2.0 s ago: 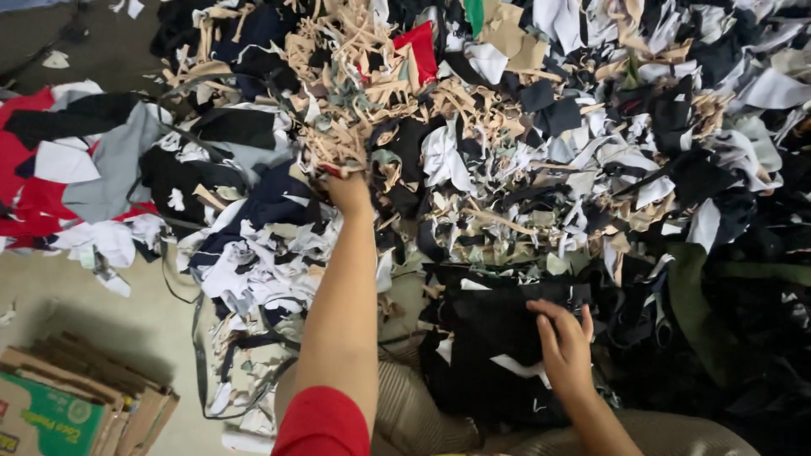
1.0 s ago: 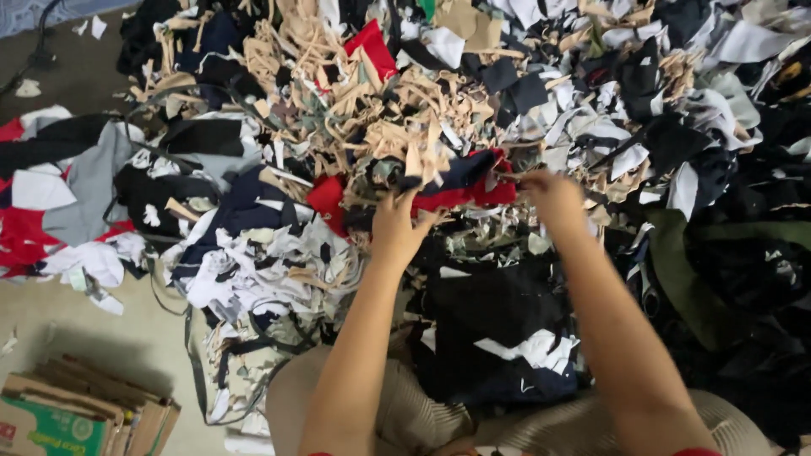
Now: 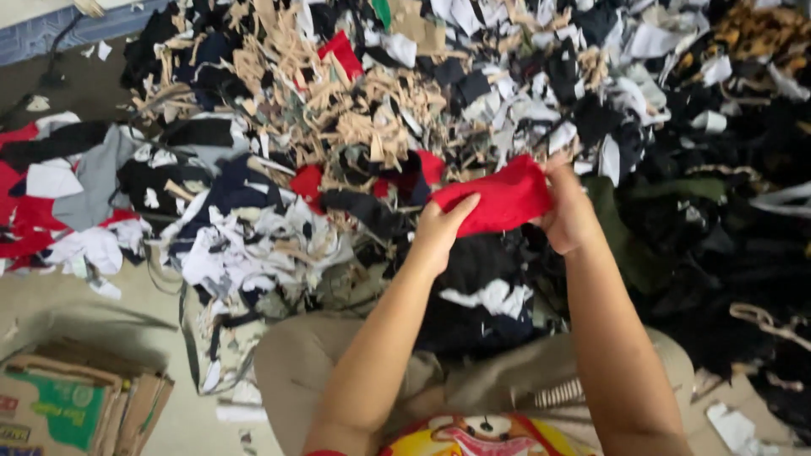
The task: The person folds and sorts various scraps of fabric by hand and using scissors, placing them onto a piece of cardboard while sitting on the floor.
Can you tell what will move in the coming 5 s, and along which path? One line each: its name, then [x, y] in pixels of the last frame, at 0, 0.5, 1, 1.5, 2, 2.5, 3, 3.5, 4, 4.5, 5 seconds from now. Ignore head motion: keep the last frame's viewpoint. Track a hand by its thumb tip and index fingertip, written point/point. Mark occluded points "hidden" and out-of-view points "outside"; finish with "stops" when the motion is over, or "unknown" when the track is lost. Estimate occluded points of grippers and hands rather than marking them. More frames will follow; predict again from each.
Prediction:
red fabric piece: [497, 199] [463, 271] [451, 261] [459, 247] [466, 320] [448, 268] [448, 258] [449, 271] stops
navy fabric piece: [408, 177] [408, 177] [408, 177] [408, 177] [408, 177] [408, 177] [408, 177] [412, 176] [454, 173] [502, 226] [482, 336]
left hand: [483, 194]/[471, 184] [435, 275]/[417, 258] [423, 280]/[414, 254] [430, 257]/[434, 219] [425, 275]/[424, 267] [420, 229]/[418, 224] [448, 263]/[441, 235] [426, 204]/[415, 188] [462, 140]/[465, 131] [441, 220]/[439, 212] [419, 323]/[419, 315]
right hand: [541, 161]/[530, 170] [491, 272]/[507, 251] [476, 260]/[478, 235] [490, 257]/[478, 231] [507, 272]/[503, 264] [487, 245]/[489, 236] [454, 269]/[459, 239] [455, 214]/[451, 202] [457, 156]/[450, 135] [548, 224]/[553, 214] [539, 324]/[535, 319]

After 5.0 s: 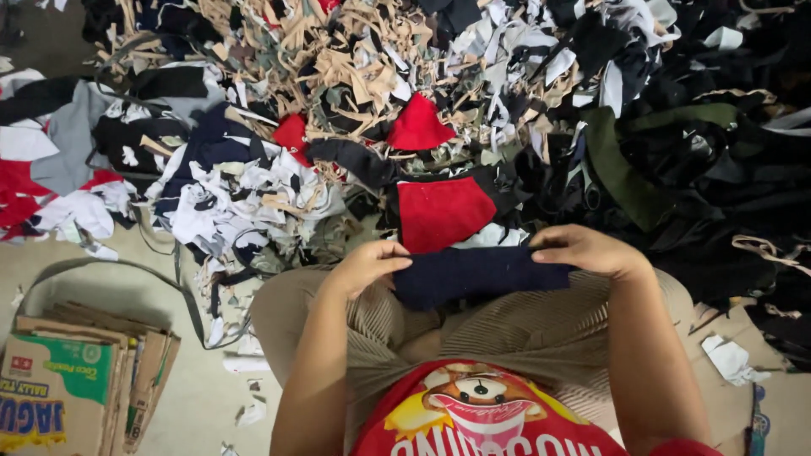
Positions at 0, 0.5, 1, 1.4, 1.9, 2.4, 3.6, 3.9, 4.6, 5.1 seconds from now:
navy fabric piece: [475, 274] [473, 267] [457, 271] stops
red fabric piece: [419, 125] [419, 125] [419, 125] [419, 125] [419, 125] [423, 104] [494, 218] [487, 203] [493, 179] [478, 191]
left hand: [410, 263]/[411, 256] [403, 250]/[402, 244] [393, 246]/[393, 237] [449, 231]/[441, 200] [406, 169]/[408, 155] [440, 119]/[404, 59] [460, 183]/[458, 179] [448, 176]/[447, 171] [473, 220]/[465, 190] [466, 223]/[460, 191]
right hand: [531, 256]/[527, 252] [528, 251]/[532, 248] [539, 234]/[540, 219] [460, 225]/[472, 194] [424, 160]/[423, 157] [433, 119]/[441, 90] [521, 173]/[523, 171] [511, 164]/[515, 161] [475, 211]/[490, 183] [474, 214]/[494, 184]

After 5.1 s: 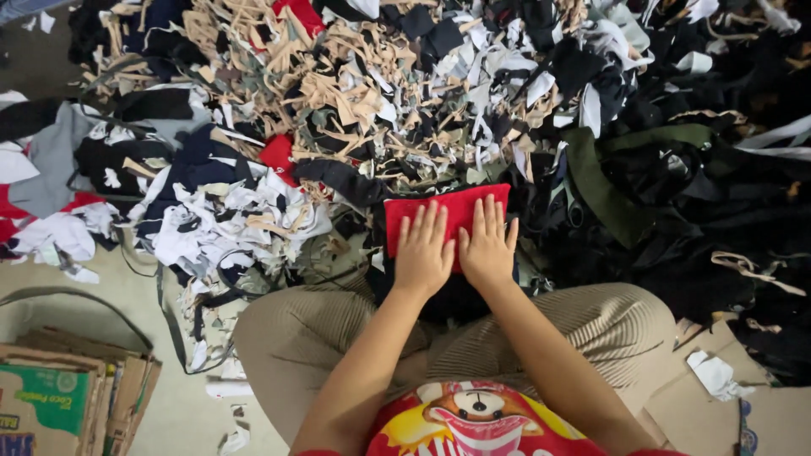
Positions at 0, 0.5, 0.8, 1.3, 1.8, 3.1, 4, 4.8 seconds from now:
red fabric piece: [299, 15] [299, 15] [299, 15] [299, 15] [299, 15] [299, 15] [302, 3] [379, 153]
black fabric scrap: [338, 179] [338, 179] [338, 179] [338, 179] [362, 171] [359, 167] [351, 175] [351, 175]
left hand: [452, 240]/[446, 208] [433, 239]/[414, 207] [432, 236]/[412, 204] [429, 232]/[410, 205] [355, 171]/[353, 167] [323, 146]/[315, 140] [327, 94]/[325, 87] [376, 164]/[372, 154]
right hand: [460, 231]/[479, 201] [441, 233]/[468, 202] [440, 229]/[464, 197] [446, 228]/[455, 199] [387, 172]/[373, 159] [398, 125]/[393, 115] [312, 13]/outside [456, 135]/[428, 130]

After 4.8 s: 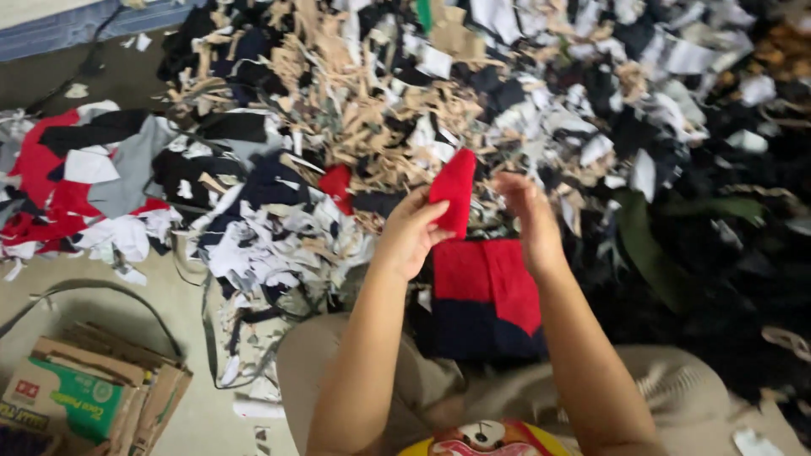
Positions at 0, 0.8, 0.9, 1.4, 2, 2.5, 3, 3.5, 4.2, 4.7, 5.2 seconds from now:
red fabric piece: [452, 193] [494, 253] [488, 271] [487, 292] [488, 300] [486, 288] [494, 294] stops
square cardboard sheet: outside outside outside outside outside outside outside outside outside outside [568, 226]
crumpled white scrap: [758, 445] [758, 445] [758, 445] [758, 445] [758, 445] [758, 445] [758, 445] [758, 445] [758, 445] outside [771, 346]
left hand: [450, 203]/[446, 193] [461, 246]/[463, 229] [460, 284]/[459, 266] [455, 310]/[450, 284] [480, 298]/[483, 272] [480, 304]/[477, 271] [480, 304]/[478, 271] [656, 290]/[651, 275] [689, 416]/[685, 411] [791, 401]/[789, 383] [507, 224]/[491, 210]
right hand: [532, 187]/[501, 178] [535, 253]/[539, 242] [530, 281]/[533, 269] [535, 306]/[538, 295] [489, 304]/[490, 275] [484, 304]/[500, 272] [483, 303]/[501, 272] [627, 294]/[639, 267] [691, 415]/[736, 416] [788, 428]/outside [618, 246]/[629, 243]

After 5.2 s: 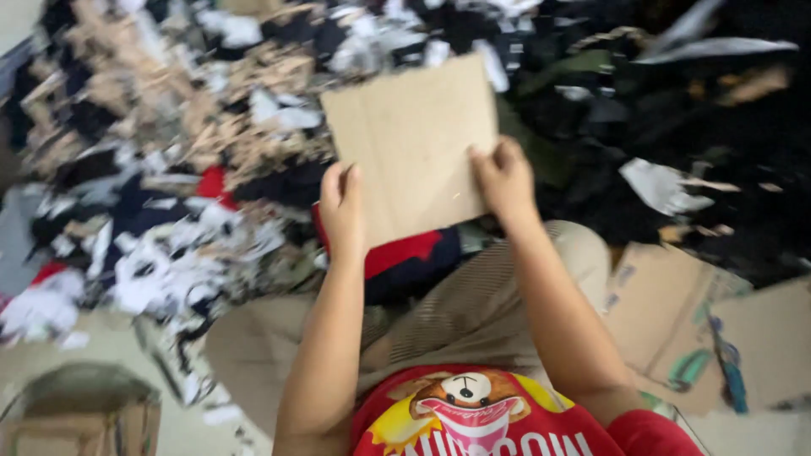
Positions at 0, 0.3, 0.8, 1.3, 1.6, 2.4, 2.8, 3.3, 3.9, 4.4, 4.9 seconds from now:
square cardboard sheet: [412, 149] [385, 233] [380, 233] stops
bunch of beige fabric strips: [222, 127] [222, 127] [222, 127] [222, 127] [222, 127] [234, 127] [268, 78] outside [351, 17] [351, 17] hidden
tangle of black, green and white scraps: hidden hidden hidden hidden hidden hidden hidden [238, 105] [238, 118] [309, 131] outside
left hand: [355, 170]/[342, 162] [337, 245]/[331, 246] [330, 236]/[306, 224] [380, 237]/[364, 212] [380, 238]/[363, 211] [254, 177]/[239, 161] [244, 132]/[217, 117] [281, 146]/[240, 132] [225, 155]/[210, 138] [265, 183]/[251, 165] [258, 149]/[237, 138]
right hand: [473, 150]/[485, 143] [421, 223]/[439, 209] [422, 223]/[441, 185] [387, 232]/[391, 199] [387, 232]/[391, 199] [278, 180]/[251, 150] [268, 97]/[272, 100] outside [282, 126]/[252, 116] [350, 124]/[350, 125] outside

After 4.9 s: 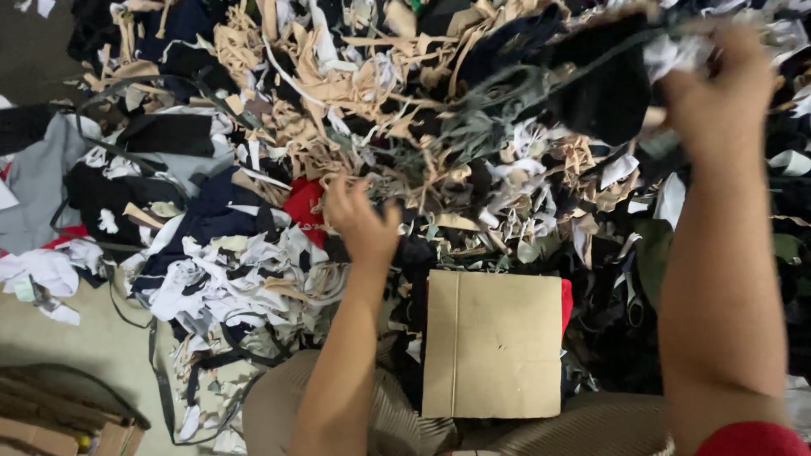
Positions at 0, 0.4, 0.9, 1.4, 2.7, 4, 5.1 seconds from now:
tangle of black, green and white scraps: [589, 82] [573, 61] [508, 113] stops
tapered black fabric piece: hidden hidden hidden hidden hidden [763, 313] [518, 298]
long knotted beige strip: outside outside outside outside outside outside [763, 368]
left hand: [387, 204]/[368, 182] [437, 101]/[429, 71] [385, 226]/[378, 209] [375, 262]/[378, 251] [675, 381]/[677, 371] [764, 302]/[772, 255] [495, 331]/[486, 287]
right hand: [671, 68]/[678, 34] [702, 57]/[697, 37] [642, 179]/[648, 183] [616, 296]/[654, 278] [775, 436]/[776, 448] [803, 337]/outside [563, 285]/[561, 296]

